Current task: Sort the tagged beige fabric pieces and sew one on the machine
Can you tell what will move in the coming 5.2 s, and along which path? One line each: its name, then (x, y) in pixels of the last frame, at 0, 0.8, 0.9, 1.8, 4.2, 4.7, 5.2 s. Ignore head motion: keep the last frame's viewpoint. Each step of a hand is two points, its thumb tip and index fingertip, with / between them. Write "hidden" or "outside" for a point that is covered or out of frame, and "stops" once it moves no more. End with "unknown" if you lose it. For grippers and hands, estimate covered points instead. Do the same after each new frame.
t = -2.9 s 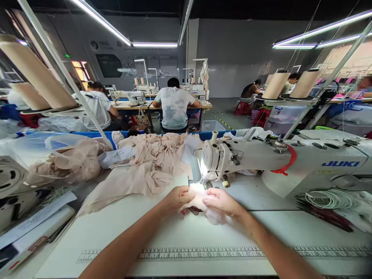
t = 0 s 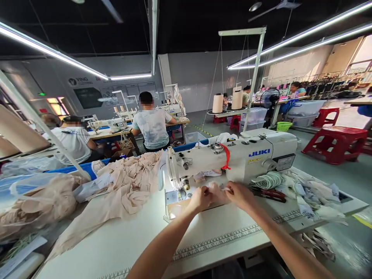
small pinkish-beige fabric piece: (217, 194) (221, 190) (219, 188) (214, 181) (210, 181) stops
left hand: (212, 195)/(209, 198) (215, 190)/(219, 189) (215, 187)/(217, 187) (207, 179)/(207, 179) (88, 196)/(91, 199) (133, 206)/(133, 206) (133, 208)/(132, 212)
right hand: (227, 191)/(226, 192) (214, 170)/(209, 172) (216, 171)/(210, 173) (216, 176)/(216, 178) (174, 226)/(168, 229) (179, 219)/(173, 221) (177, 220)/(175, 224)

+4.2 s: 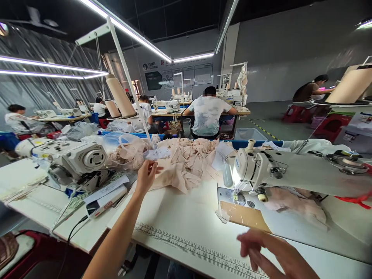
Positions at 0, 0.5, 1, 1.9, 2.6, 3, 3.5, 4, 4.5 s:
sheer beige fabric strip: hidden (181, 184) (182, 185) (206, 203) (208, 203) (204, 204) (196, 203) (196, 202) (198, 200)
left hand: (158, 162)/(159, 165) (189, 186)/(189, 186) (188, 187)/(186, 190) (231, 203)/(227, 204) (231, 203)/(226, 203) (229, 200)/(229, 202) (232, 216)/(239, 211) (235, 209)/(239, 204) (235, 209)/(239, 203)
right hand: (248, 240)/(234, 236) (245, 229)/(235, 227) (243, 229)/(235, 230) (239, 218)/(240, 219) (247, 216)/(243, 215) (242, 217)/(237, 213) (241, 216)/(236, 211) (252, 207)/(247, 207) (251, 203)/(250, 207)

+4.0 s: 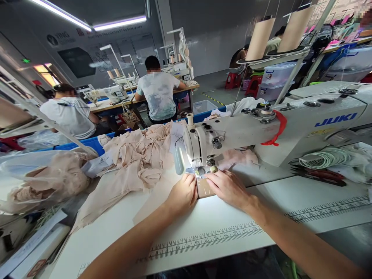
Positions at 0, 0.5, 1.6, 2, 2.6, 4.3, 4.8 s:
sheer beige fabric strip: (159, 200) (161, 197) (162, 192) (186, 193) (161, 224) (157, 208) (153, 207)
left hand: (197, 187)/(200, 180) (197, 187)/(199, 179) (193, 181)/(197, 175) (185, 181)/(181, 190) (168, 199)/(164, 202) (167, 185)/(164, 193) (190, 184)/(188, 187)
right hand: (209, 178)/(206, 180) (208, 175)/(208, 179) (211, 170)/(216, 178) unknown

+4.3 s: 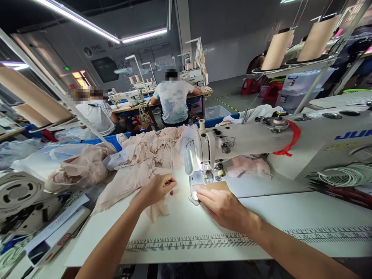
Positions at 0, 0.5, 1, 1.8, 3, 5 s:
sheer beige fabric strip: (166, 203) (162, 202) (161, 200) (161, 199) (161, 197) (132, 232)
left hand: (176, 183)/(173, 190) (197, 185)/(195, 188) (198, 185)/(194, 187) (200, 199)/(207, 192) (204, 190)/(208, 185) (153, 253)/(158, 253)
right hand: (206, 201)/(196, 198) (209, 199)/(206, 200) (216, 192)/(210, 191) (214, 194)/(205, 190) unknown

